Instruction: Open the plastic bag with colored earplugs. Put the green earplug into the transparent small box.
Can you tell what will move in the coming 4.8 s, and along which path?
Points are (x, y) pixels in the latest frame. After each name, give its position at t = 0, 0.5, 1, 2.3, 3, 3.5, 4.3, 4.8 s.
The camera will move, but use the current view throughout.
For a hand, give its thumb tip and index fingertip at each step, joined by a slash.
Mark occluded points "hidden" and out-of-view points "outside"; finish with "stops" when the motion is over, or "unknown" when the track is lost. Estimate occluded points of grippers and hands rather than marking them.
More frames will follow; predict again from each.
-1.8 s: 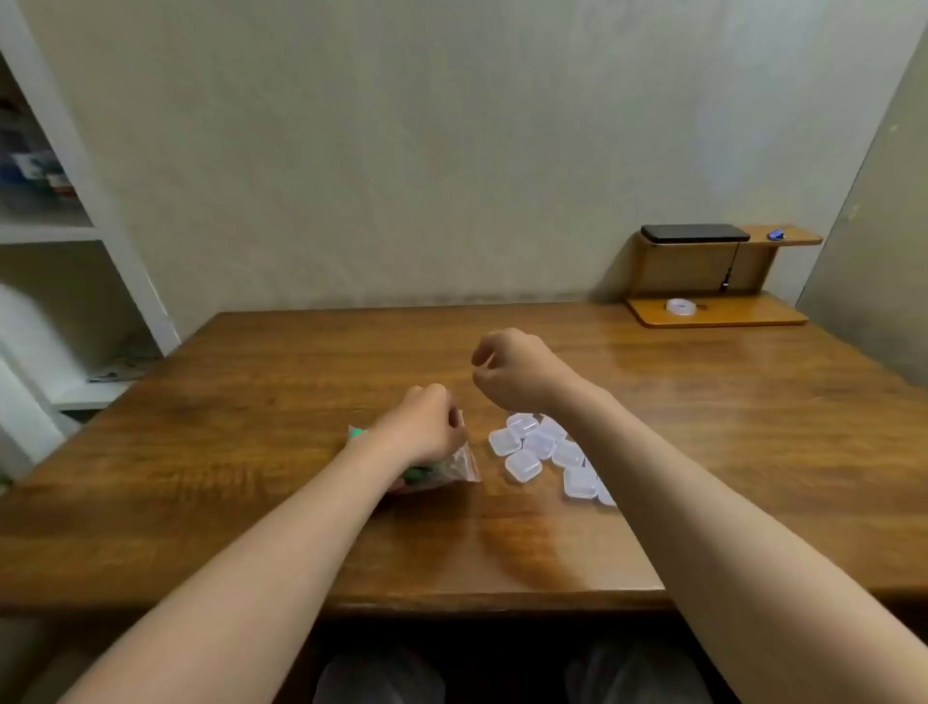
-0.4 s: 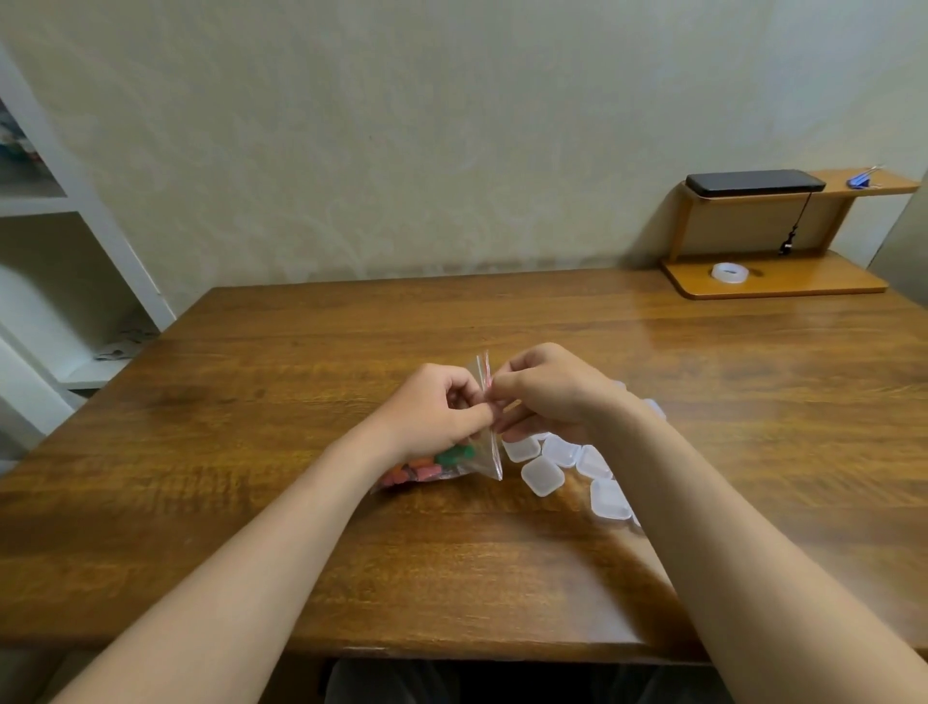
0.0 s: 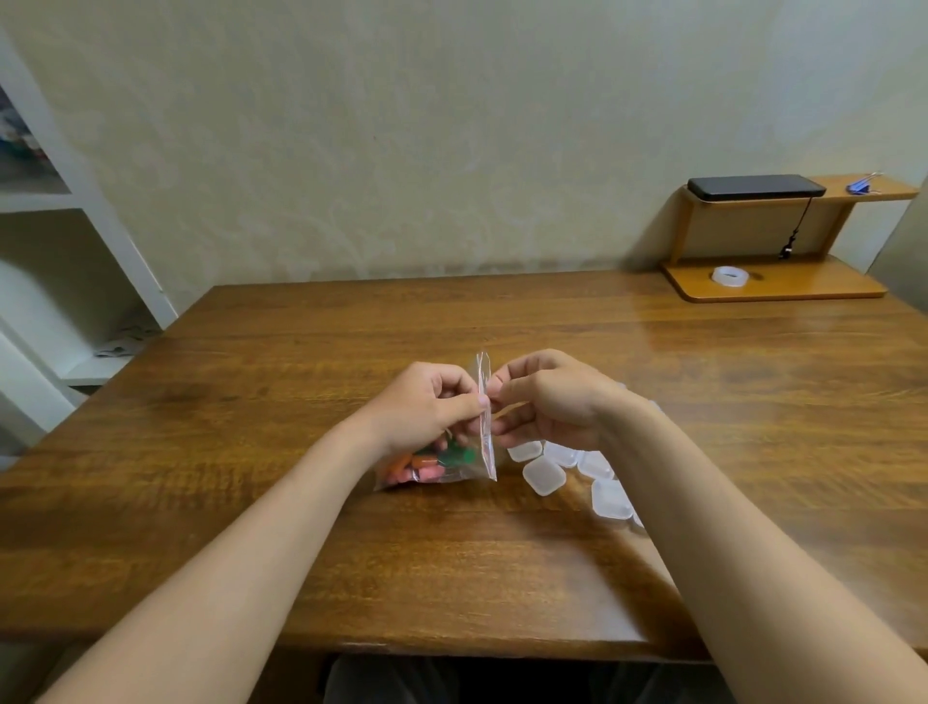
clear zip bag of colored earplugs: (444, 454) (436, 456) (450, 437) (455, 407) (470, 403) (470, 403) (470, 403) (458, 414)
small transparent hinged box: (525, 450) (525, 450) (525, 450) (518, 441) (522, 337) (510, 355) (467, 346) (463, 361)
left hand: (483, 399)/(482, 414) (473, 405)/(481, 419) (440, 384)/(433, 402) (471, 445)/(453, 361) (506, 348)/(502, 331) (499, 371)/(494, 353) (438, 328)/(452, 312) (439, 345)/(450, 330)
right hand: (494, 401)/(488, 400) (478, 406)/(479, 418) (528, 418)/(531, 425) (509, 440)/(506, 431) (528, 351)/(517, 325) (518, 379)/(511, 337) (516, 372)/(521, 350) (508, 410)/(506, 420)

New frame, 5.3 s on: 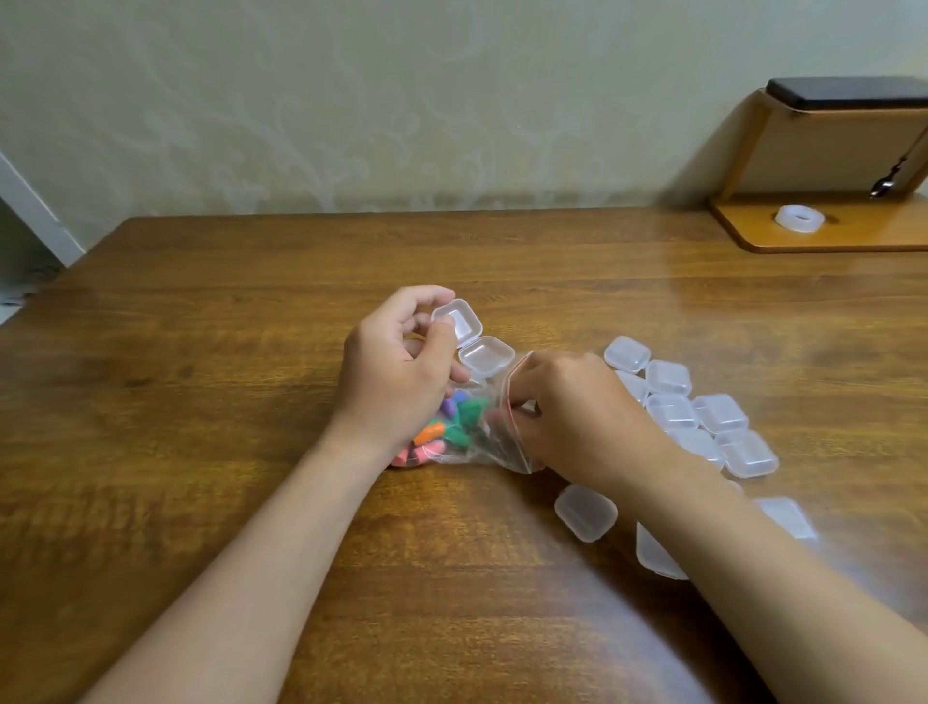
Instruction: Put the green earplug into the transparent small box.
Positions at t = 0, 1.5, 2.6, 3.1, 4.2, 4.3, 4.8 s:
clear zip bag of colored earplugs: (457, 425) (477, 442) (464, 425) (465, 426) (469, 435) stops
small transparent hinged box: (473, 343) (492, 344) (463, 333) (466, 336) (484, 333) stops
green foam earplug: hidden (498, 365) (471, 340) (473, 342) (491, 361) stops
left hand: (438, 318)/(454, 296) (482, 350)/(488, 289) (445, 334)/(447, 277) (447, 337)/(450, 278) (475, 341)/(479, 285) (472, 338)/(478, 285) (471, 334)/(474, 282)
right hand: (505, 407)/(529, 428) (511, 367)/(508, 356) (528, 406)/(538, 426) (525, 403)/(523, 420) (518, 369)/(494, 349) (512, 368)/(494, 349) (516, 357)/(506, 344)

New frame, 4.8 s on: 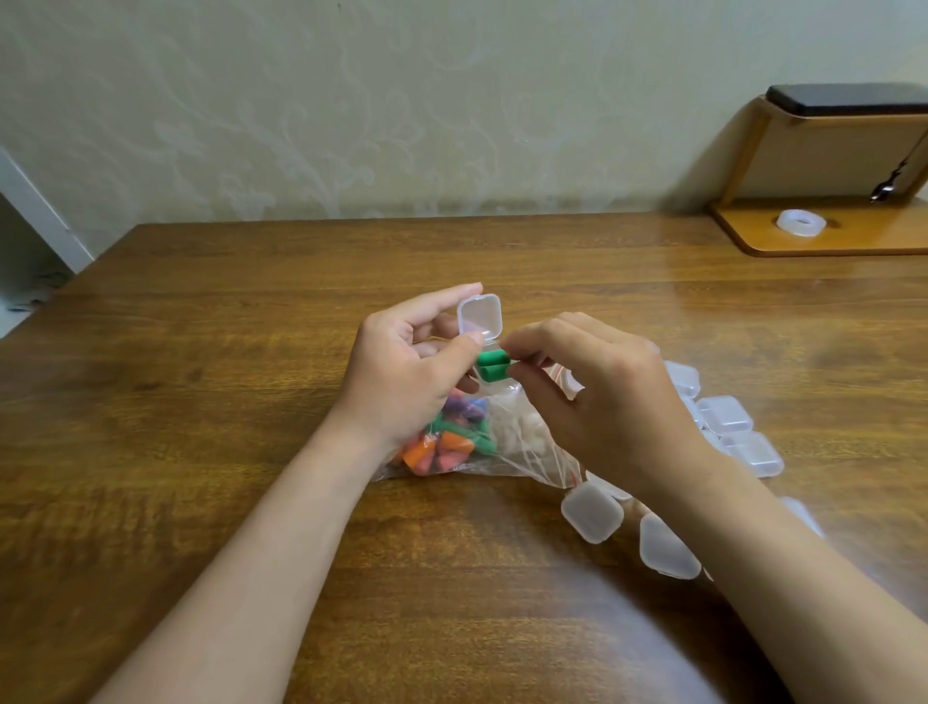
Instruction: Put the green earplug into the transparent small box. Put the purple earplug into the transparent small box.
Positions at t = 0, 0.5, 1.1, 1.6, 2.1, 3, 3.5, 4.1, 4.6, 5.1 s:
clear zip bag of colored earplugs: (476, 437) (476, 437) (476, 437) (476, 437) (476, 437) (494, 441) (489, 451) (483, 464) (483, 464) (472, 457)
small transparent hinged box: (486, 340) (511, 341) (511, 354) (471, 331) (415, 342) (429, 346) stops
small transparent hinged box: (574, 380) (574, 380) (574, 380) (574, 380) (574, 380) (590, 374) (592, 358) (542, 347) (515, 337) (481, 343)
green foam earplug: (493, 357) (511, 348) (508, 352) (468, 327) (413, 340) hidden hidden hidden hidden hidden
green foam earplug: (494, 372) (513, 355) (511, 358) (469, 334) (414, 347) hidden hidden hidden hidden hidden
left hand: (477, 337)/(480, 286) (508, 379)/(513, 304) (497, 366)/(515, 333) (465, 345)/(469, 323) (406, 345)/(413, 325) (491, 393)/(496, 402) (500, 384)/(492, 396) (529, 364)/(526, 319) (456, 315)/(475, 280) (442, 327)/(464, 302)
right hand: (521, 359)/(512, 346) (520, 360)/(525, 286) (518, 361)/(524, 339) (532, 363)/(521, 335) (504, 429)/(473, 394) (585, 369)/(565, 328) (568, 361)/(559, 325) (538, 362)/(540, 323) (551, 354)/(538, 331) (537, 437)/(574, 457)

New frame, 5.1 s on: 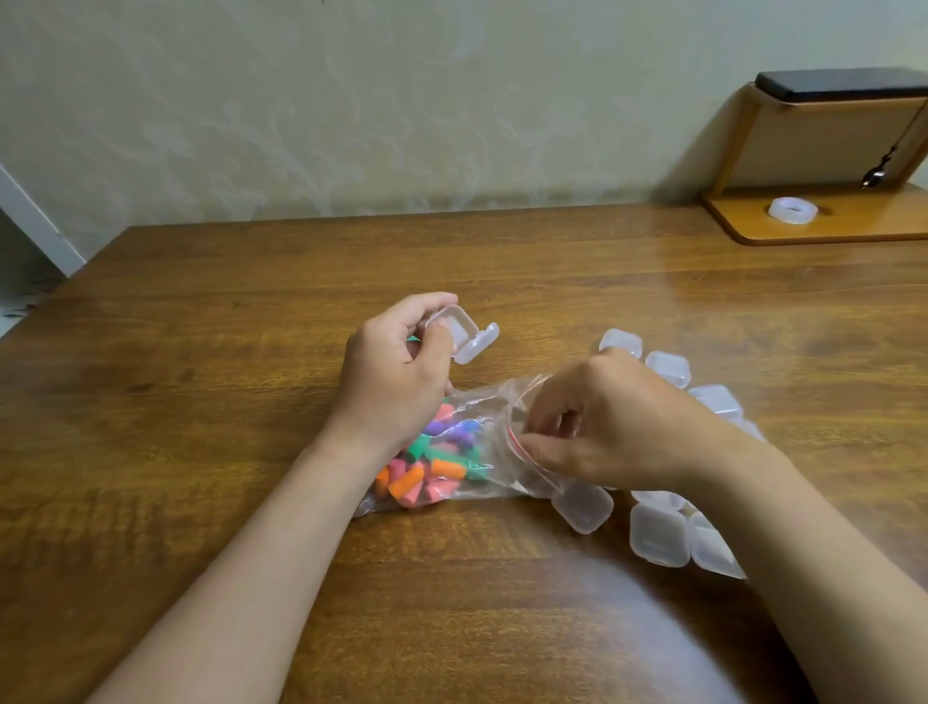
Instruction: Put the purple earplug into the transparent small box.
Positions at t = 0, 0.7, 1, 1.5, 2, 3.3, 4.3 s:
small transparent hinged box: (464, 335) (460, 336) (461, 338) (460, 336) (469, 349) (480, 357) (460, 339)
purple foam earplug: hidden hidden hidden (500, 415) (554, 352) (487, 351) (464, 338)
left hand: (430, 322)/(452, 297) (430, 322)/(446, 292) (434, 321)/(447, 290) (436, 321)/(444, 287) (453, 332)/(454, 294) (481, 348)/(480, 333) (452, 330)/(452, 325)
right hand: (526, 429)/(563, 448) (507, 414)/(539, 429) (488, 423)/(522, 448) (517, 408)/(527, 418) (573, 359)/(567, 354) (564, 376)/(548, 372) (505, 402)/(520, 416)

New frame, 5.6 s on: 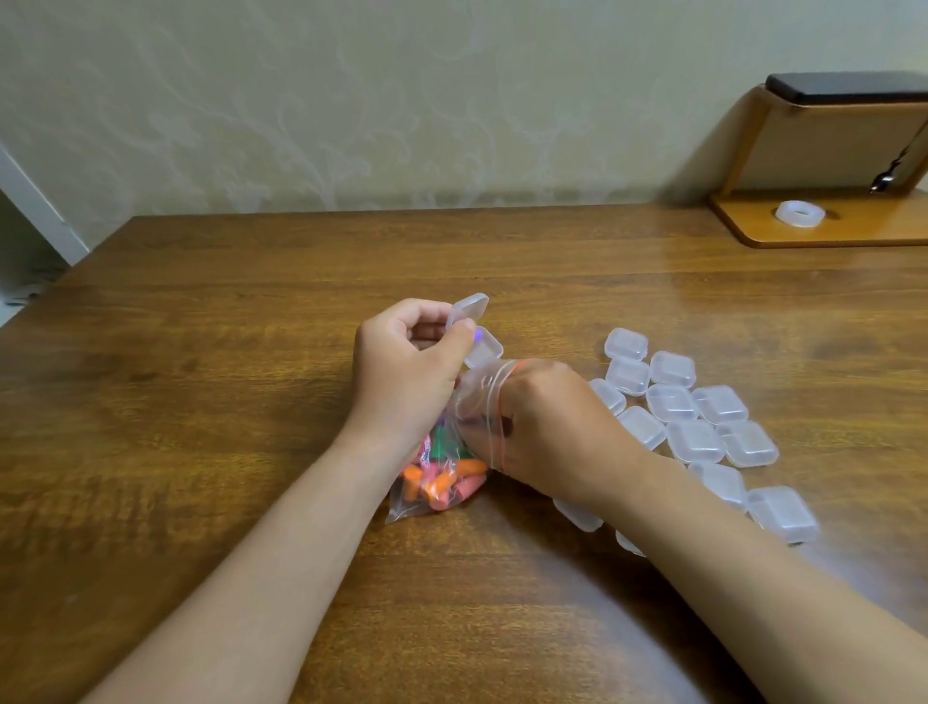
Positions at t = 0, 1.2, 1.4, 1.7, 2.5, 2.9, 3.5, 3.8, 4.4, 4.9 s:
clear zip bag of colored earplugs: (450, 447) (474, 432) (482, 445) stops
small transparent hinged box: (477, 334) (472, 336) (477, 331) (509, 345) (507, 338) (513, 332) (524, 337) (525, 339) (441, 320) (452, 336)
purple foam earplug: (478, 335) (475, 335) (480, 330) (511, 348) (509, 345) (518, 340) (522, 335) (522, 337) (441, 316) (451, 332)
purple foam earplug: hidden (550, 359) (574, 324) (540, 336) (510, 359) (516, 351) (523, 342) (524, 344) (441, 323) (451, 339)
left hand: (464, 325)/(466, 319) (461, 326)/(463, 318) (470, 324)/(469, 311) (503, 341)/(499, 307) (499, 332)/(506, 312) (506, 328)/(517, 304) (509, 358)/(515, 324) (509, 359)/(516, 330) (427, 331)/(427, 316) (435, 347)/(441, 330)
right hand: (459, 405)/(496, 432) (575, 355)/(543, 348) (591, 321)/(565, 306) (554, 338)/(553, 326) (543, 345)/(533, 339) (528, 370)/(532, 268) (533, 344)/(534, 319) (533, 345)/(533, 326) (520, 385)/(509, 317) (521, 383)/(506, 320)

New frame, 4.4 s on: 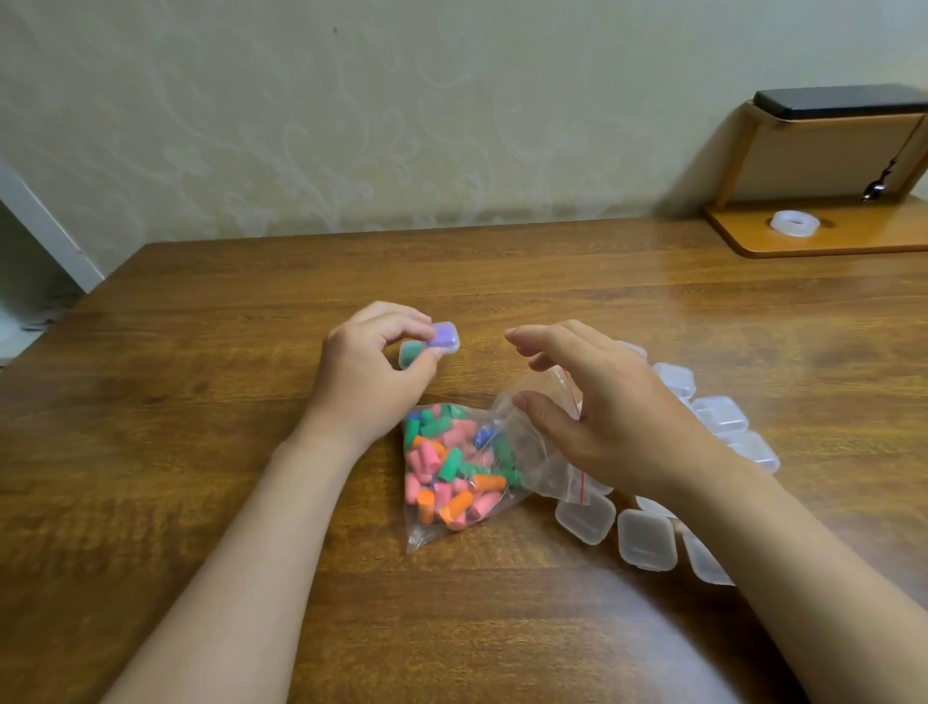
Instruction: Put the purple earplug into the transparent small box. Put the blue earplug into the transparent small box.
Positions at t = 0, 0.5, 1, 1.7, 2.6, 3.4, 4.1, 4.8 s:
small transparent hinged box: (442, 338) (453, 353) (456, 357) (456, 357) (456, 357) (456, 357) hidden hidden
small transparent hinged box: (632, 351) (632, 351) (632, 351) (632, 351) (620, 359) (619, 349) (548, 357) (554, 374)
purple foam earplug: (442, 334) (453, 348) (455, 351) (455, 351) (455, 351) hidden hidden hidden
purple foam earplug: (442, 341) (453, 356) (455, 358) (455, 358) (455, 358) hidden hidden hidden
left hand: (429, 349)/(429, 335) (437, 364)/(443, 347) (438, 369)/(444, 350) (423, 372)/(434, 343) (443, 347)/(452, 336) (479, 366)/(488, 345) (530, 375)/(526, 330) (518, 358)/(521, 322)
right hand: (520, 400)/(507, 334) (521, 399)/(505, 337) (524, 399)/(506, 339) (528, 396)/(507, 335) (618, 355)/(596, 330) (600, 346)/(595, 326) (562, 340)/(546, 332) (555, 391)/(537, 340)

